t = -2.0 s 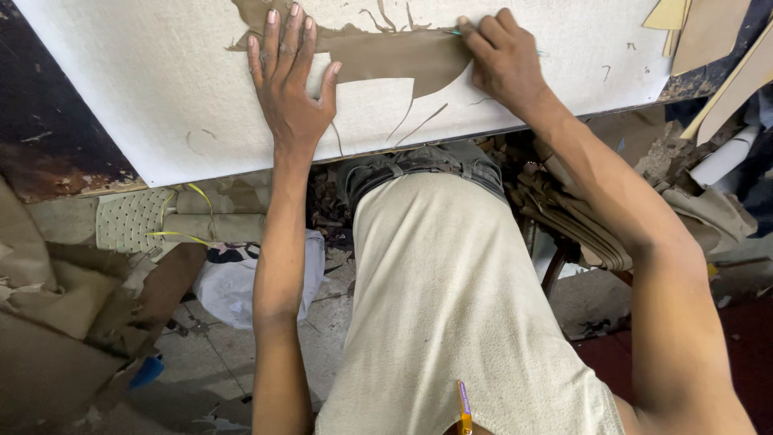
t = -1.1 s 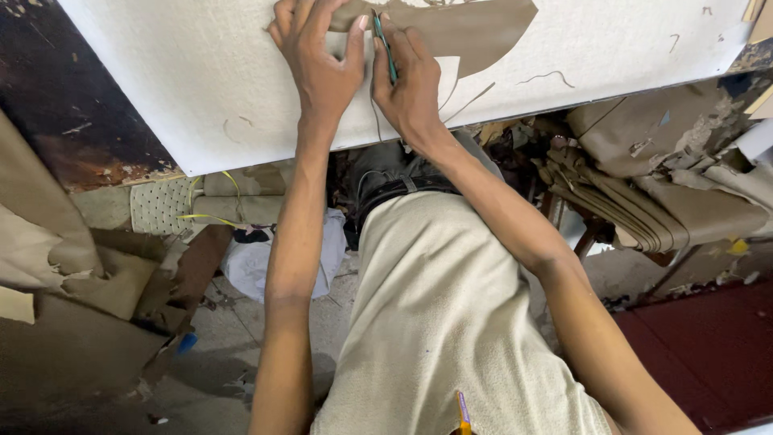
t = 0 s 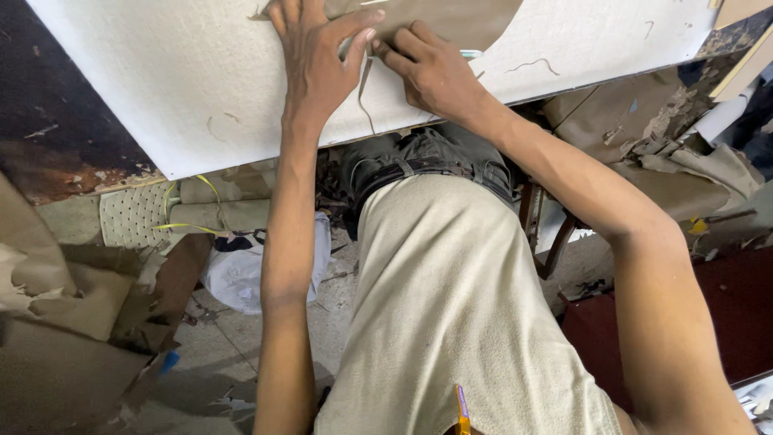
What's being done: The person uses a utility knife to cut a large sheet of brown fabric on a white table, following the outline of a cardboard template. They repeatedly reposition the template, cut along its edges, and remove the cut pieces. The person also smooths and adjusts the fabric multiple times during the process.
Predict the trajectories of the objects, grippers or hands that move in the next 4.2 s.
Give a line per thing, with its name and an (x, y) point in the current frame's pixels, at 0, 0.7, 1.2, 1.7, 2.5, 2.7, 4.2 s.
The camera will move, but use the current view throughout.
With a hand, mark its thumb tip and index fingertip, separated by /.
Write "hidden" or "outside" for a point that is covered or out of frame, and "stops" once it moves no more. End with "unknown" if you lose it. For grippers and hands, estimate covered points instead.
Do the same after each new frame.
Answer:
teal utility knife: (465, 54) (569, 29) (559, 26) (549, 23) (641, 48) (653, 28) outside
rectangular brown fabric strip: (417, 12) (417, 12) (417, 12) (411, 26) (449, 22) (489, 31) outside
jagged brown fabric scrap: (263, 12) (263, 12) (263, 12) (263, 12) (263, 12) (263, 12) (498, 37)
left hand: (368, 32)/(374, 14) (350, 47)/(362, 28) (346, 45)/(376, 16) (461, 46)/(482, 8) (509, 19)/(515, 11) (543, 32)/(548, 6) (490, 39)/(496, 37)
right hand: (406, 66)/(377, 41) (474, 52)/(455, 31) (530, 39)/(518, 32) (498, 20)/outside (540, 42)/(546, 28) (547, 19)/(548, 20) outside

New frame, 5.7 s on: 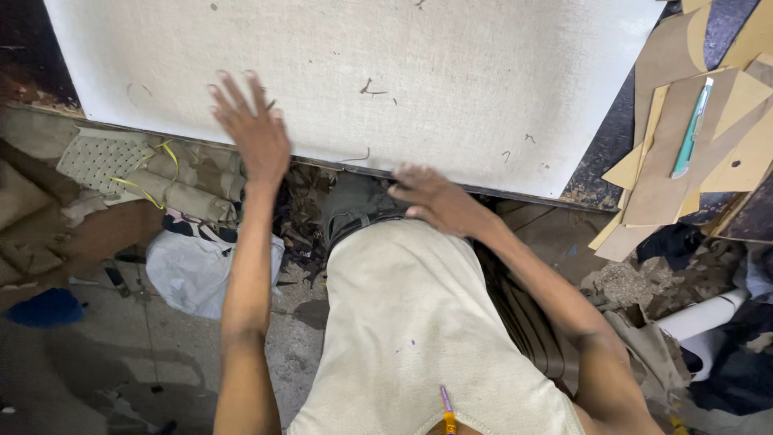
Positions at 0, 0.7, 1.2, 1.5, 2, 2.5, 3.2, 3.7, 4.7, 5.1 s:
large brown fabric sheet: hidden hidden hidden hidden hidden hidden outside outside (189, 130) (286, 3)
left hand: (275, 104)/(248, 73) (397, 143)/(404, 101) (266, 127)/(243, 118) (381, 176)/(387, 178) (310, 149)/(321, 143) (212, 60)/(221, 59) outside outside (27, 119)/(34, 120) (195, 58)/(171, 6)
right hand: (412, 209)/(395, 183) (479, 219)/(466, 213) (350, 340)/(341, 341) (238, 407)/(220, 420) outside (220, 219)/(224, 228) (315, 62)/(319, 50) (247, 26)/outside (506, 62)/(511, 57) (442, 34)/outside

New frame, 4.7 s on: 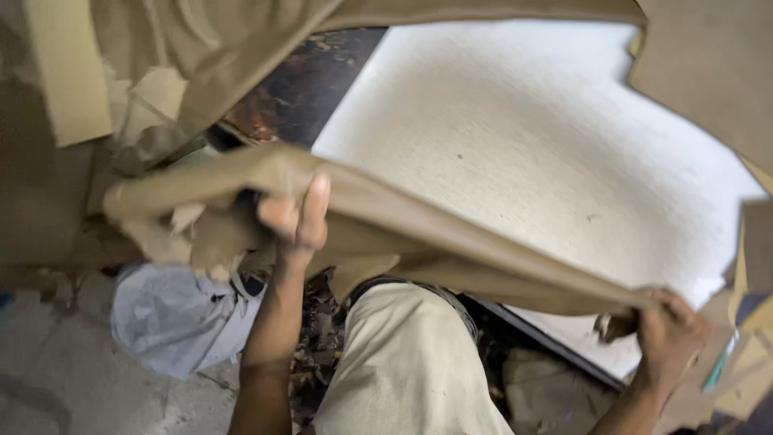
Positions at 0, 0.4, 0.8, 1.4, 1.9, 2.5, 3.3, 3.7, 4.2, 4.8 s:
large brown fabric sheet: (386, 230) (496, 182) (488, 188) (478, 206) (482, 217) (505, 207) (531, 83) (516, 164) (459, 200) (442, 231)
left hand: (316, 188)/(317, 189) (412, 182)/(422, 148) (384, 216)/(387, 184) (387, 214)/(389, 182) (418, 320)/(427, 310) (478, 311)/(484, 308) outside (286, 14)/outside (255, 98)/(247, 86) (334, 236)/(339, 226)
right hand: (645, 293)/(646, 291) (606, 256)/(635, 247) (537, 294)/(561, 282) (504, 321)/(498, 324) (474, 327)/(472, 325) (502, 336)/(499, 321) (729, 205)/(731, 183) (671, 338)/(669, 332) (550, 361)/(547, 359) (543, 371)/(538, 379)

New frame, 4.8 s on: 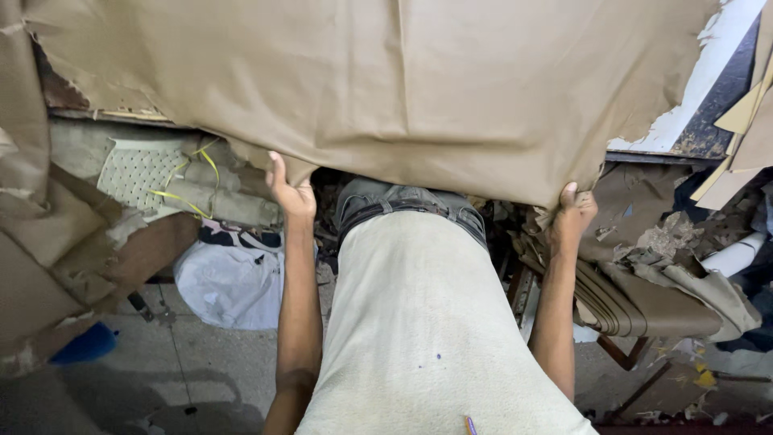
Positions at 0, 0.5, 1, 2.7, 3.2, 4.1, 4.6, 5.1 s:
large brown fabric sheet: (386, 85) (406, 161) (409, 175) (373, 68) (382, 120) (429, 50) outside outside
left hand: (269, 159)/(273, 145) (237, 219)/(235, 201) (233, 219)/(222, 200) (122, 64)/(112, 54) (119, 63)/(65, 46) (69, 187)/(64, 189) unknown
right hand: (570, 178)/(567, 189) (588, 205)/(572, 212) (587, 208)/(570, 212) (601, 74)/(613, 49) (466, 334)/(456, 336) (517, 149)/(530, 96) outside outside

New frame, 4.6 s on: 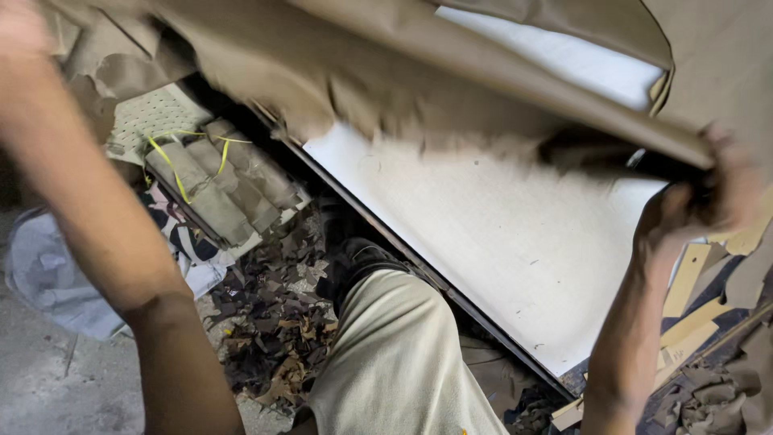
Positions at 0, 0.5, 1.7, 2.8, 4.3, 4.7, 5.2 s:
large brown fabric sheet: (399, 73) (333, 62) stops
large brown fabric sheet with a straight edge: (592, 24) outside outside (517, 181) (448, 216) (440, 201) (454, 226)
right hand: (674, 187)/(684, 151) (558, 35)/(552, 7) (662, 91)/(713, 50) (620, 344)/(627, 330) unknown

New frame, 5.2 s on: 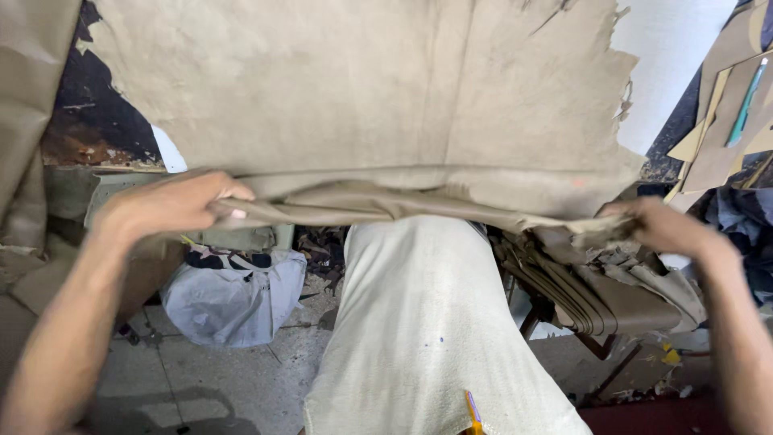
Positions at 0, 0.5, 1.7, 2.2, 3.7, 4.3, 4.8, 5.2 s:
large brown fabric sheet with a straight edge: (386, 109) (436, 44) (387, 86) (395, 108) (366, 134) (354, 134) (391, 66) (416, 0)
left hand: (236, 216)/(255, 204) outside (232, 179)/(213, 184) (239, 203)/(236, 191) (243, 231)/(241, 239) (246, 234)/(243, 243) (228, 212)/(218, 210) outside
right hand: (626, 234)/(602, 225) (679, 10)/outside (557, 157)/(566, 159) (576, 147)/(567, 165) (394, 101)/(439, 76) (377, 99)/(410, 73) (428, 110)/(463, 72) (437, 122)/(468, 87)

